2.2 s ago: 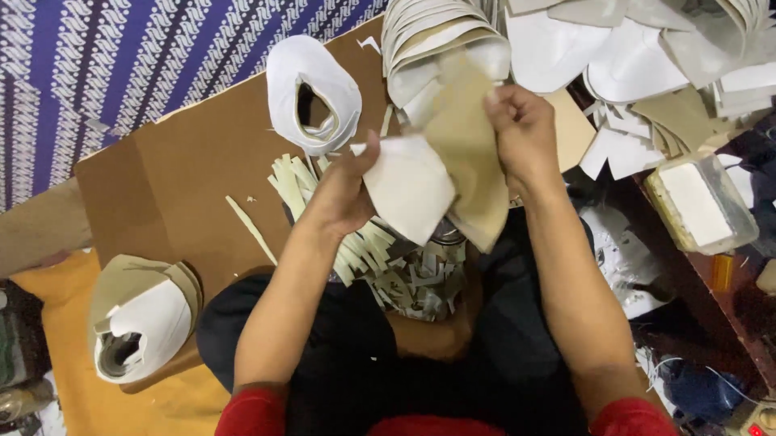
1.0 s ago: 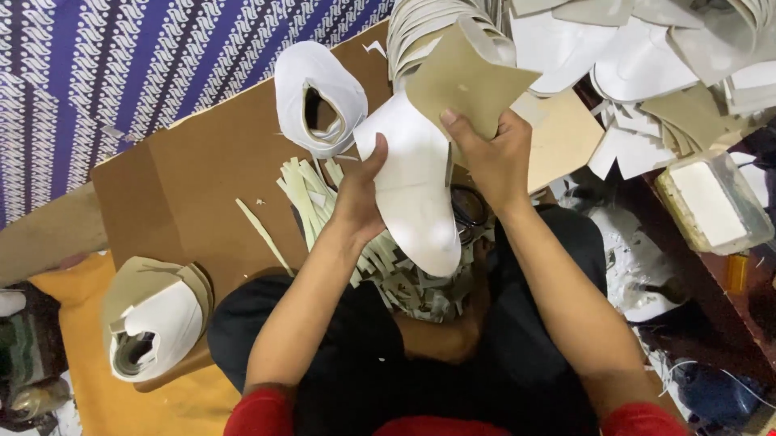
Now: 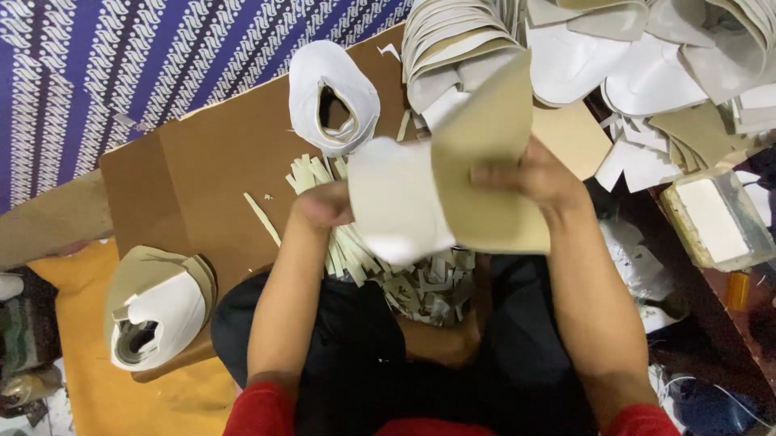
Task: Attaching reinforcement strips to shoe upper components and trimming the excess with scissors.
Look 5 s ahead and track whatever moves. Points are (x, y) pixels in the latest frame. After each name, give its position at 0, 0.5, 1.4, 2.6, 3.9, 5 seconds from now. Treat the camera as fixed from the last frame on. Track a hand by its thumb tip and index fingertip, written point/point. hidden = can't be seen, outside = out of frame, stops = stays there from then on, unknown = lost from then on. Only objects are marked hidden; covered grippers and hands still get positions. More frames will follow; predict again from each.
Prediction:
white shoe upper with tan lining: (443, 188) (421, 123) (439, 148) (444, 166) (430, 188) (428, 200)
left hand: (327, 214)/(396, 185) (420, 159)/(412, 131) (411, 164)/(422, 152) (444, 184)/(427, 132) (421, 178)/(419, 175) (427, 206)/(429, 202)
right hand: (471, 185)/(465, 127) (464, 156)/(487, 109) (460, 115)/(473, 110) (464, 135)/(457, 121) (444, 175)/(462, 182) (435, 191)/(437, 184)

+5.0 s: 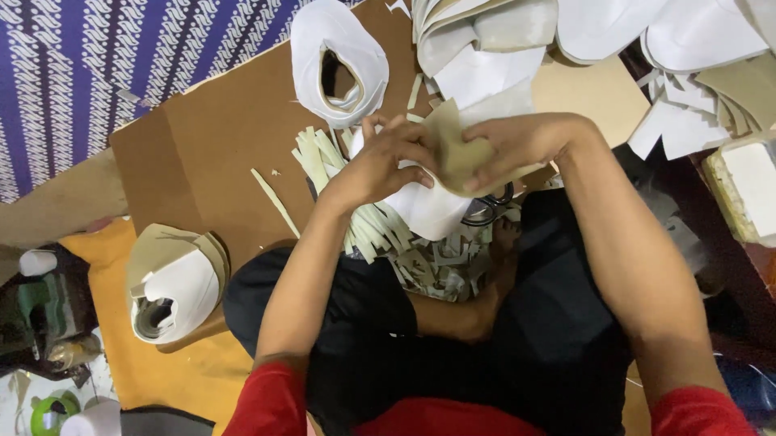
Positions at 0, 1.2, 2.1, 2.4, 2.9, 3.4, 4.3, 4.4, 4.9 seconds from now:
white shoe upper with tan lining: (436, 176) (453, 177) (432, 129) (439, 141) (458, 140) (480, 173) (455, 181) (453, 182) (449, 187)
left hand: (436, 183)/(437, 179) (433, 184)/(439, 174) (414, 132)/(410, 108) (425, 152)/(429, 124) (379, 136)/(354, 150) (460, 171)/(460, 157) (439, 182)/(432, 179) (433, 183)/(430, 182) (439, 179)/(439, 183)
right hand: (444, 166)/(448, 157) (465, 189)/(463, 170) (442, 136)/(445, 115) (453, 124)/(446, 123) (487, 122)/(475, 108) (481, 160)/(474, 163) (450, 173)/(464, 182) (455, 177)/(467, 184) (461, 187)/(469, 195)

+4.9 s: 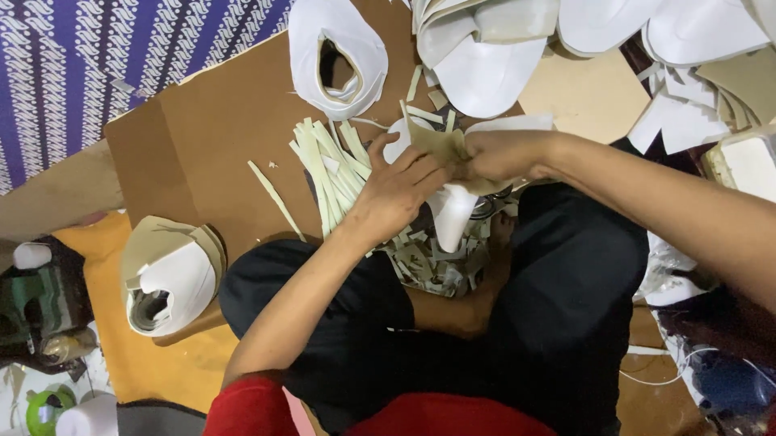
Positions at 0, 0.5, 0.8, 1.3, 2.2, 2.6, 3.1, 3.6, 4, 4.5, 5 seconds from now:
white shoe upper with tan lining: (451, 182) (449, 182) (445, 177) (442, 174) (446, 191) (434, 155) (457, 171) (449, 177) (451, 172) (450, 175) (447, 161)
left hand: (441, 173)/(442, 176) (449, 189)/(453, 180) (439, 187)/(438, 191) (429, 188)/(431, 191) (442, 186)/(438, 176) (387, 157)/(400, 157) (418, 169)/(419, 173) (421, 165)/(431, 167) (424, 168)/(422, 173) (409, 166)/(411, 173) (419, 181)/(420, 172)
right hand: (463, 182)/(470, 190) (439, 178)/(460, 188) (457, 194)/(463, 166) (443, 188)/(455, 166) (460, 171)/(462, 179) (518, 14)/(450, 91) (433, 178)/(463, 160) (437, 160)/(449, 163) (423, 155)/(434, 152) (441, 173)/(441, 159) (426, 141)/(429, 143)

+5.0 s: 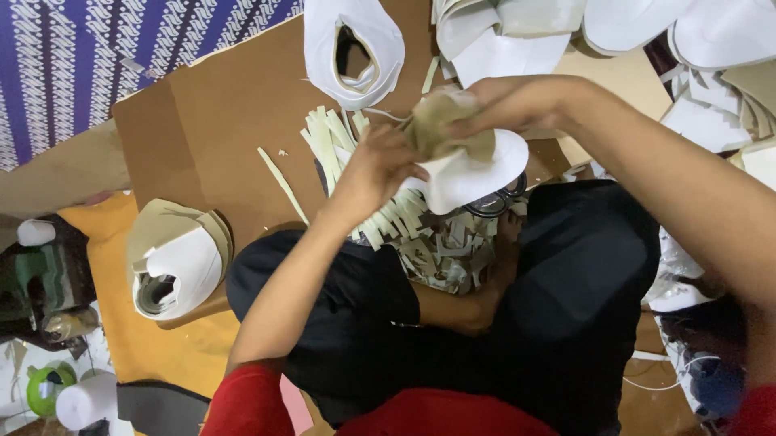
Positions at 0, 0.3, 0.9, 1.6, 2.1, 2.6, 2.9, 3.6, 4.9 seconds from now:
white shoe upper with tan lining: (461, 157) (459, 158) (459, 173) (444, 156) (457, 36) (456, 78) (464, 80) (430, 73) (511, 116)
left hand: (432, 177)/(434, 167) (418, 168)/(419, 156) (417, 175)/(414, 165) (409, 148)/(408, 155) (384, 71)/(398, 68) (389, 98)/(405, 81) (405, 95)/(413, 77) (358, 89)/(358, 81) (416, 144)/(405, 134)
right hand: (440, 136)/(442, 138) (440, 150)/(436, 140) (435, 153)/(450, 160) (441, 79)/(453, 54) (412, 100)/(445, 63) (430, 113)/(436, 99) (448, 119)/(459, 109) (475, 90)/(497, 67) (467, 82)/(450, 80)

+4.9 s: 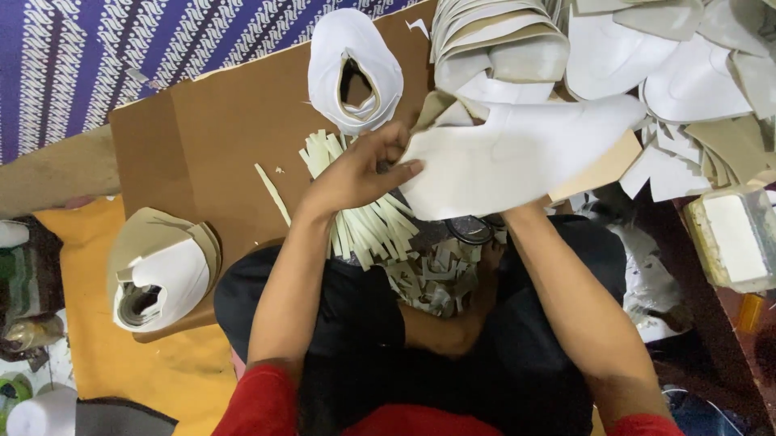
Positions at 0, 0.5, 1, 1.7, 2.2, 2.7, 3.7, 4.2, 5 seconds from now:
white shoe upper with tan lining: (503, 151) (505, 153) (493, 148) (476, 106) (464, 110) (459, 113) (467, 118) (444, 131) (479, 108)
left hand: (415, 171)/(405, 161) (424, 158)/(427, 161) (426, 136)/(423, 141) (413, 121)/(394, 140) (434, 124)/(427, 119) (437, 127)/(423, 127) (397, 115)/(398, 122) (435, 128)/(402, 127) (429, 134)/(423, 136)
right hand: (464, 119)/(449, 115) (474, 113)/(447, 111) (508, 107)/(467, 105) (445, 126)/(459, 103) (430, 138)/(444, 120) (431, 148)/(439, 133) (448, 120)/(456, 101) (458, 115)/(457, 114) (450, 128)/(463, 103)

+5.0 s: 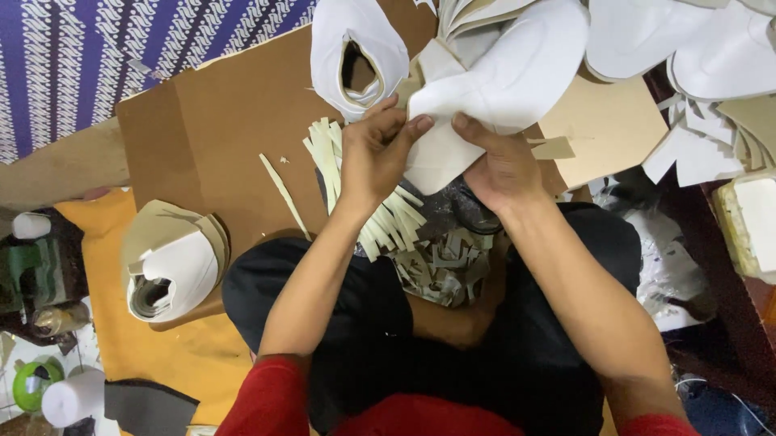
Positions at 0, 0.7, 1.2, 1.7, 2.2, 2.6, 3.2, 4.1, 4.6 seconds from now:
white shoe upper with tan lining: (483, 94) (490, 87) (469, 88) (472, 96) (445, 114) (436, 138) (447, 136) (414, 158) (429, 147)
left hand: (430, 123)/(424, 126) (431, 117)/(430, 107) (433, 140)/(424, 122) (422, 123)/(427, 132) (430, 127)/(416, 135) (427, 118)/(400, 138) (439, 125)/(404, 143) (419, 126)/(385, 127) (420, 137)/(401, 105)
right hand: (451, 117)/(466, 89) (443, 101)/(444, 86) (464, 98)/(477, 93) (463, 86)/(471, 81) (455, 98)/(459, 99) (453, 100)/(452, 100) (481, 83)/(465, 94) (427, 124)/(432, 123) (414, 130)/(429, 116)

